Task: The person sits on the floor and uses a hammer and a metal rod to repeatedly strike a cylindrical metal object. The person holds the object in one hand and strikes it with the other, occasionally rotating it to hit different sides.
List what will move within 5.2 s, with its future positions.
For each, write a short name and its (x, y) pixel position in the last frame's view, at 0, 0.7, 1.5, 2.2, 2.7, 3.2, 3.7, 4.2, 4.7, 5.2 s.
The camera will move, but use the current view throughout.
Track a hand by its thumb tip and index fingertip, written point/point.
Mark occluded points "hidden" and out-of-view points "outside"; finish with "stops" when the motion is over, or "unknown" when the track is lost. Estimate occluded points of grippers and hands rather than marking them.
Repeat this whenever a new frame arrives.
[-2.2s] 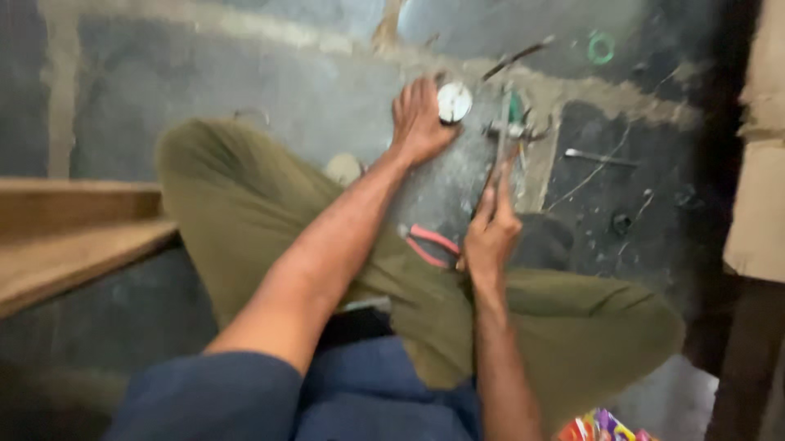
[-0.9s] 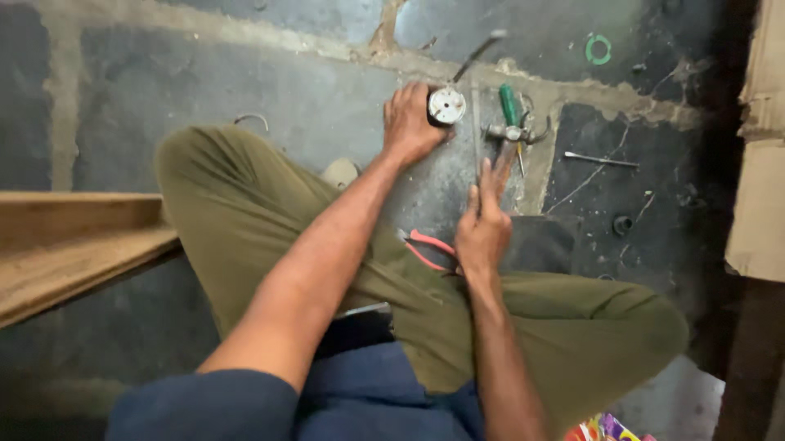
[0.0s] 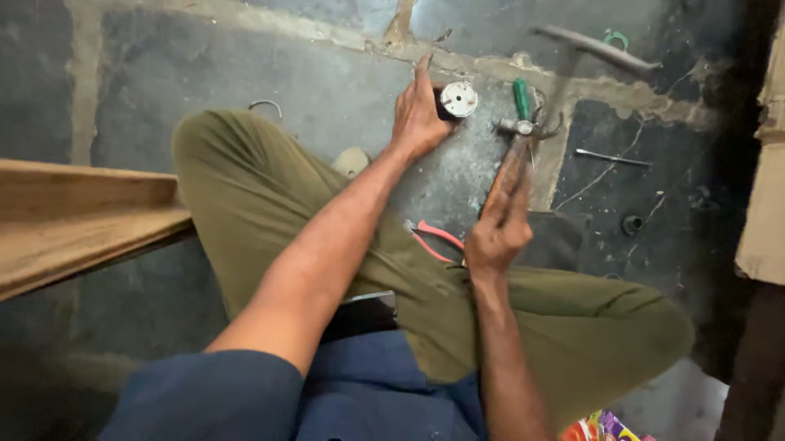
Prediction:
black metal cylinder with silver end: (457, 100) (453, 102) (447, 142) stops
T-shaped metal rod wrench: (548, 113) (475, 125) (524, 165) (496, 152) (558, 153) (512, 162) (478, 161) (510, 157) (542, 157) (554, 166)
left hand: (461, 117)/(423, 48) (455, 118)/(441, 77) (448, 165)/(440, 122) (447, 160)/(438, 124) (445, 156)/(434, 123) (441, 162)/(433, 127) (438, 155)/(433, 128) (444, 168)/(437, 126) (445, 159)/(435, 127) (444, 153)/(433, 126)
right hand: (495, 193)/(520, 155) (474, 185)/(484, 157) (507, 240)/(531, 211) (486, 229)/(503, 199) (503, 237)/(524, 211) (480, 233)/(500, 205) (478, 226)/(494, 196) (491, 230)/(505, 205) (507, 247)/(533, 217) (506, 245)/(531, 214)

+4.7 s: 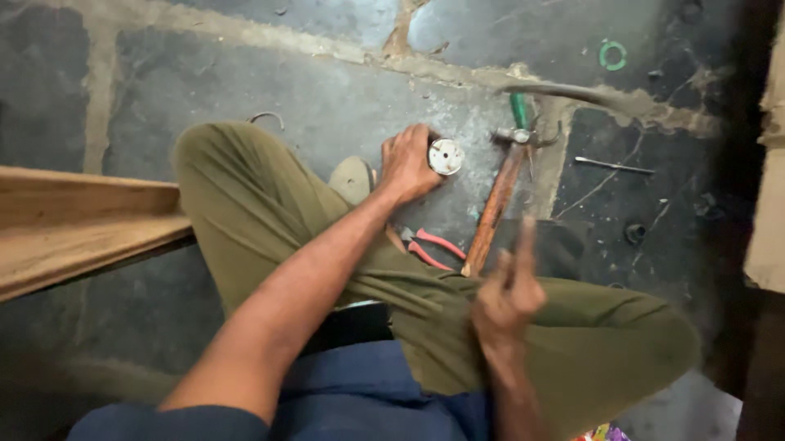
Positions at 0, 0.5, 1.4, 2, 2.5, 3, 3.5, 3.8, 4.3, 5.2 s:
T-shaped metal rod wrench: (540, 165) (551, 174) (497, 176) (491, 171) (543, 162) (571, 170) (543, 175) (543, 156) (548, 178) (464, 172)
right hand: (507, 256)/(531, 225) (505, 253)/(529, 222) (481, 244)/(495, 215) (485, 240)/(497, 212) (506, 250)/(531, 220) (515, 249)/(542, 221) (497, 239)/(518, 208) (504, 236)/(527, 207) (497, 238)/(517, 212) (478, 224)/(491, 195)

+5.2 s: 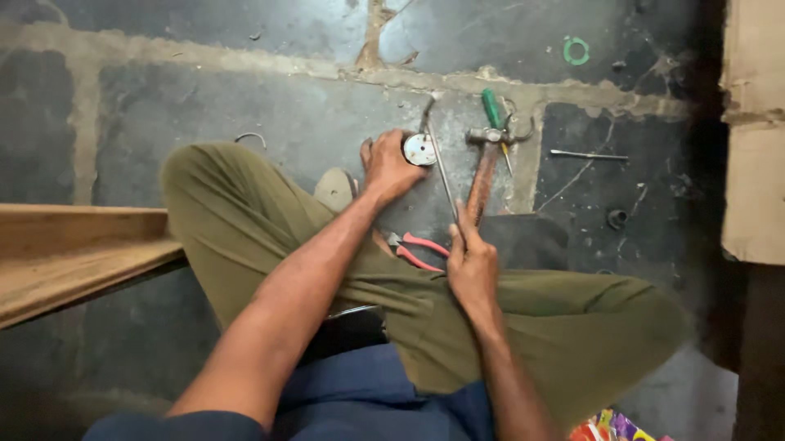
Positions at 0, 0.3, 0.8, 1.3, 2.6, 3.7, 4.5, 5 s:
black metal cylinder with silver end: (420, 149) (421, 152) (422, 152) (419, 148) (419, 146) (413, 136) (410, 126) (444, 158)
T-shaped metal rod wrench: (443, 174) (488, 163) (520, 156) (514, 166) (472, 175) (455, 180) (489, 163) (514, 167)
left hand: (426, 166)/(416, 139) (426, 166)/(407, 127) (425, 160)/(400, 114) (423, 154)/(388, 106) (418, 153)/(387, 102) (418, 145)/(381, 88) (397, 97)/(421, 124) (446, 168)/(393, 139)
right hand: (461, 223)/(470, 193) (470, 234)/(483, 208) (489, 237)/(510, 208) (474, 229)/(489, 197) (477, 231)/(491, 202) (463, 234)/(473, 207) (483, 234)/(488, 216) (492, 230)/(492, 219)

